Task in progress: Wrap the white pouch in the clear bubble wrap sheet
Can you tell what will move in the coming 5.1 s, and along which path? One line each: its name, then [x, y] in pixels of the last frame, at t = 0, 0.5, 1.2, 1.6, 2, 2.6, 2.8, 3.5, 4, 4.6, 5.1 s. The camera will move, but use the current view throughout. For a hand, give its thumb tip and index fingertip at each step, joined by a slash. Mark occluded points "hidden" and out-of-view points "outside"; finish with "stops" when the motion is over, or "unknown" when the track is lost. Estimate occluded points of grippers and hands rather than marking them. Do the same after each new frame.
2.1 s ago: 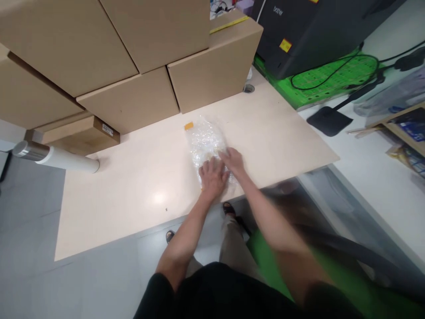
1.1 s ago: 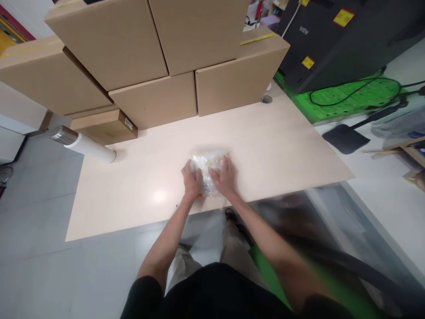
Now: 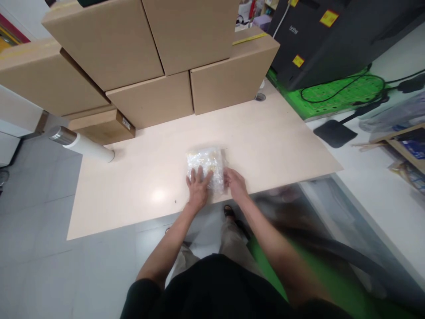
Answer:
white pouch with yellow circles: [206, 167] [180, 166] [186, 168] [185, 169] [185, 170] [160, 184] [159, 184] [186, 176] [184, 176] [215, 166] [214, 161]
clear bubble wrap sheet: [207, 171] [196, 159] [188, 162] [187, 165] [187, 165] [187, 165] [186, 168] [197, 160] [197, 160] [213, 156] [213, 155]
left hand: [207, 188]/[212, 173] [181, 179]/[180, 176] [151, 196]/[138, 197] [179, 180]/[177, 177] [178, 178]/[174, 175] [148, 194]/[147, 192] [147, 193]/[143, 194] [192, 184]/[190, 180] [178, 183]/[173, 179] [230, 172]/[226, 165] [223, 174]/[223, 167]
right hand: [227, 170]/[224, 171] [225, 169]/[227, 168] [233, 175]/[243, 169] [199, 176]/[198, 170] [197, 174]/[197, 172] [171, 192]/[169, 185] [170, 193]/[166, 187] [201, 178]/[200, 175] [193, 179]/[190, 179] [234, 171]/[232, 170] [212, 151]/[219, 151]

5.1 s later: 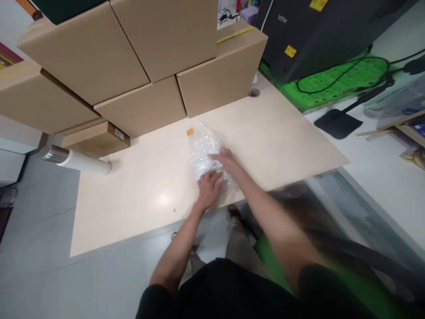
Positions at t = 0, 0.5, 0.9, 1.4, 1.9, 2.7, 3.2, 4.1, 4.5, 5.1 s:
white pouch with yellow circles: [209, 166] [202, 191] [197, 177] [199, 176] [199, 178] [184, 183] [173, 187] [179, 189] [179, 189] [158, 196]
clear bubble wrap sheet: [208, 159] [205, 196] [199, 181] [199, 179] [201, 180] [187, 178] [184, 180] [182, 175] [180, 177] [184, 176]
left hand: [220, 179]/[220, 171] [179, 174]/[190, 169] [191, 177]/[186, 167] [199, 195]/[188, 169] [215, 207]/[207, 185] unknown
right hand: [207, 155]/[214, 155] [204, 166]/[210, 168] [198, 172]/[198, 160] [201, 189]/[200, 162] [219, 174]/[222, 167] [213, 175]/[217, 176] [219, 177]/[229, 170] [226, 174]/[231, 167] [196, 186]/[196, 181] [166, 195]/[168, 191]

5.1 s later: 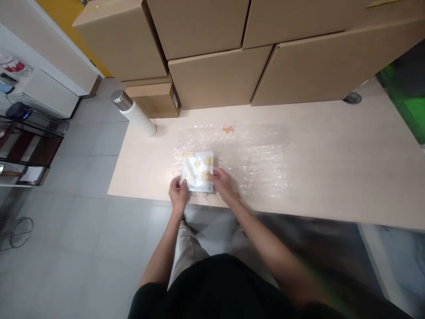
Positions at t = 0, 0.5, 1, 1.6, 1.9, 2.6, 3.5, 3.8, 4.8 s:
white pouch with yellow circles: [198, 171] [192, 170] [218, 163] [224, 168] [265, 172] [266, 172] [247, 165] stops
clear bubble wrap sheet: [232, 162] [230, 163] [242, 161] [250, 163] [273, 162] [266, 160] [246, 169] [246, 167] [243, 165]
left hand: [184, 180]/[183, 178] [179, 178]/[175, 180] [227, 182]/[227, 177] [216, 177]/[208, 169] [269, 195]/[267, 179] [274, 196]/[271, 176] [239, 167]/[235, 154] [240, 188]/[238, 159] [242, 186]/[232, 156]
right hand: [208, 174]/[208, 170] [192, 181]/[192, 174] [225, 173]/[220, 177] [236, 168]/[229, 171] unknown

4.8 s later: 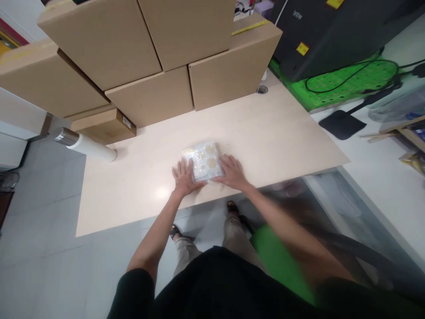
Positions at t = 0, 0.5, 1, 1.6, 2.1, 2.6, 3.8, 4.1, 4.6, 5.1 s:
white pouch with yellow circles: [203, 162] [202, 166] [172, 166] [175, 170] [176, 170] [180, 169] [155, 181] [153, 180] [179, 171] [177, 171]
clear bubble wrap sheet: [203, 164] [204, 166] [189, 163] [191, 159] [192, 159] [182, 162] [188, 163] [184, 161] [193, 157] [195, 157]
left hand: [205, 182]/[191, 160] [214, 184]/[200, 164] [164, 178]/[171, 172] [192, 187]/[181, 177] [185, 187]/[182, 184] [139, 192]/[138, 192] [145, 196]/[136, 195] [143, 195]/[143, 194] [187, 185]/[188, 179] [173, 182]/[162, 177]
right hand: [213, 177]/[219, 160] [215, 176]/[211, 166] [216, 165]/[217, 156] [218, 172]/[223, 164] [220, 173]/[224, 165] [224, 169]/[229, 158] [161, 188]/[157, 182] [156, 192]/[155, 187] [188, 175]/[186, 176] [179, 172]/[181, 177]

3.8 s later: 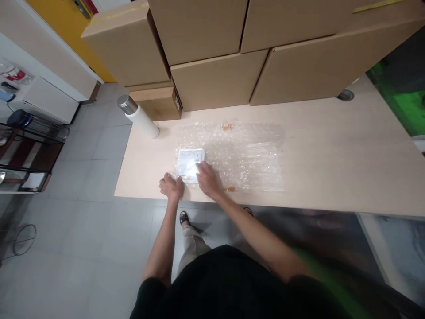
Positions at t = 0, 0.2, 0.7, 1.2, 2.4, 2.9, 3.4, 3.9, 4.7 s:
white pouch with yellow circles: [191, 166] [191, 165] [219, 163] [218, 162] [255, 161] [255, 170] [255, 186] [245, 164] [242, 164]
clear bubble wrap sheet: [229, 158] [227, 153] [240, 152] [244, 153] [260, 153] [259, 163] [260, 188] [248, 166] [245, 166]
left hand: [178, 177]/[170, 174] [179, 176]/[178, 175] [227, 180]/[229, 174] [214, 172]/[201, 164] [265, 184]/[267, 174] [254, 156]/[228, 144] [262, 170]/[254, 163] [238, 147]/[226, 139] [235, 181]/[233, 150]
right hand: [198, 175]/[194, 168] [193, 177]/[191, 172] [231, 170]/[226, 170] [225, 164]/[223, 169] [269, 131]/[272, 137] [271, 135]/[269, 140] [288, 165]/[267, 156] [259, 141]/[263, 139] [249, 176]/[257, 150]

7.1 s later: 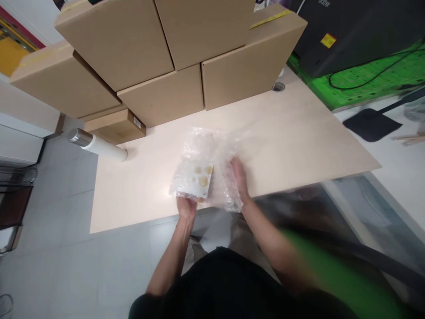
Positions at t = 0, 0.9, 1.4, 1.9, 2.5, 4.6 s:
white pouch with yellow circles: [197, 179] [197, 178] [173, 174] [174, 172] [184, 165] [229, 161]
clear bubble wrap sheet: [208, 170] [206, 165] [213, 163] [215, 160] [215, 156] [228, 157]
left hand: [187, 187]/[185, 181] [178, 187]/[176, 187] [161, 182]/[160, 186] [163, 179]/[159, 179] [191, 173]/[188, 174] unknown
right hand: [235, 162]/[228, 156] [242, 165]/[247, 165] [255, 162]/[260, 162] [260, 157]/[262, 151] [195, 167]/[187, 173] [234, 160]/[234, 158]

